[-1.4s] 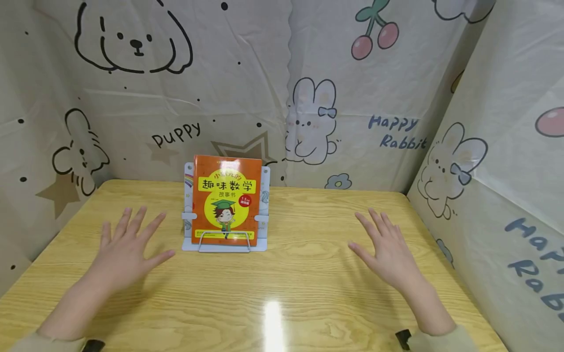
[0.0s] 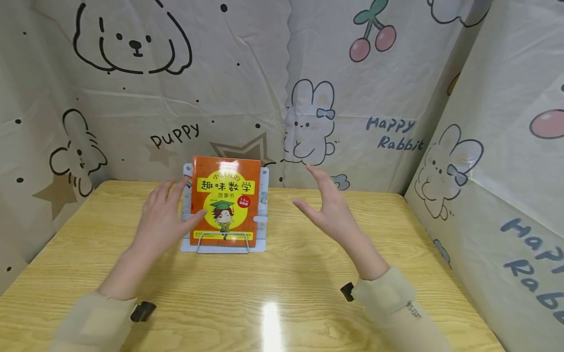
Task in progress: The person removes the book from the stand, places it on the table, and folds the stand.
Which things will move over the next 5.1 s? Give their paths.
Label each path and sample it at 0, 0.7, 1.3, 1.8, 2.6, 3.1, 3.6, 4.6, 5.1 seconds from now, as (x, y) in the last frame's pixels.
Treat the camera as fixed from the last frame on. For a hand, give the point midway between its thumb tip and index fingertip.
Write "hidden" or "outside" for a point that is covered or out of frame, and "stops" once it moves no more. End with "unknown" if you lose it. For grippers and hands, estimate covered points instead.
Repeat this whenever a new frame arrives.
left hand: (199, 194) (203, 189) (203, 186) (204, 184) (202, 186) (201, 186) (200, 187) (194, 186) (194, 182)
right hand: (299, 183) (271, 186) (259, 187) (257, 187) (253, 185) (253, 187) (257, 191) (257, 189) (258, 184)

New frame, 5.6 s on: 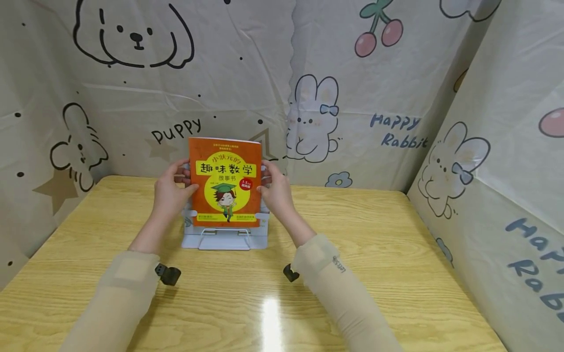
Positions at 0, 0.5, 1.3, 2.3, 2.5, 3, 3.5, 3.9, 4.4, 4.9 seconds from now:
orange children's math book: (226, 183) (227, 175) (233, 165) (255, 162) (265, 165) (285, 179) (306, 193) (320, 203) (327, 216) (328, 226)
left hand: (195, 172) (197, 164) (198, 154) (217, 155) (225, 157) (246, 170) (268, 184) (283, 191) (293, 202) (293, 211)
right hand: (260, 174) (263, 169) (271, 163) (295, 158) (303, 159) (322, 171) (342, 183) (357, 191) (360, 205) (356, 213)

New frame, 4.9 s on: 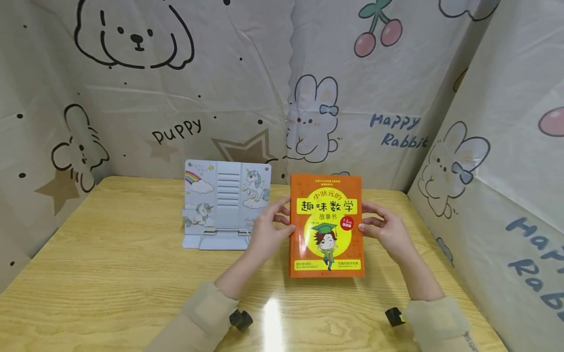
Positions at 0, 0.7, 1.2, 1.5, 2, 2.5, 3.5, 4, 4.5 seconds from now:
orange children's math book: (327, 226) (327, 228) (328, 228) (329, 230) (329, 233) (329, 238) stops
left hand: (292, 211) (293, 213) (296, 214) (298, 215) (300, 219) (300, 224) (299, 226) (298, 224) (295, 222)
right hand: (355, 213) (353, 212) (353, 213) (352, 214) (352, 221) (351, 226) (349, 227) (350, 224) (343, 215)

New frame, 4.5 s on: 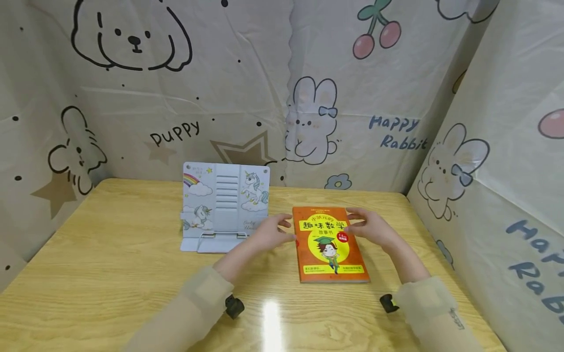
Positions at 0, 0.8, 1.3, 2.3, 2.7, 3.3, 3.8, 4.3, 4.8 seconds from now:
left hand: (294, 225) (267, 211) (240, 205) (193, 200) (184, 199) (186, 196) (191, 196) stops
right hand: (343, 217) (324, 205) (313, 199) (285, 196) (275, 200) (267, 201) (263, 204) stops

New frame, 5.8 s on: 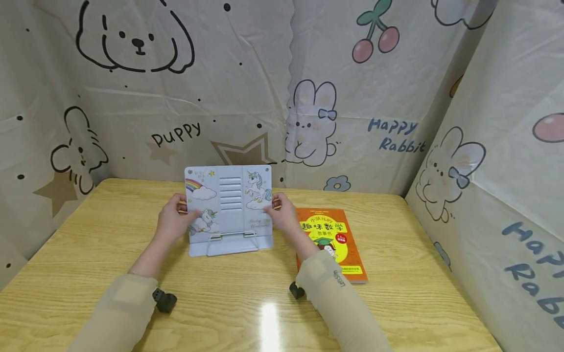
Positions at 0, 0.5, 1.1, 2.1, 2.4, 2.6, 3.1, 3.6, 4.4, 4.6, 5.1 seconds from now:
pale blue unicorn book stand: (229, 208) (231, 209) (233, 210) (233, 211) (234, 212) (234, 213) (235, 214) (236, 215) stops
left hand: (197, 205) (200, 208) (202, 210) (201, 213) (202, 214) (202, 216) (203, 220) (206, 223) (212, 229) (212, 230) (208, 217)

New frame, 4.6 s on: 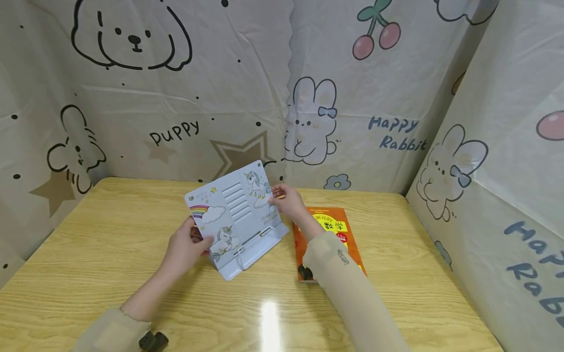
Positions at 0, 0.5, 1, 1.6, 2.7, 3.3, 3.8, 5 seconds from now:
left hand: (211, 230) (207, 216) (204, 187) (209, 187) (209, 192) (210, 197) (213, 201) (221, 209)
right hand: (270, 195) (269, 193) (266, 198) (261, 205) (258, 202) (257, 201) (256, 200) (254, 197)

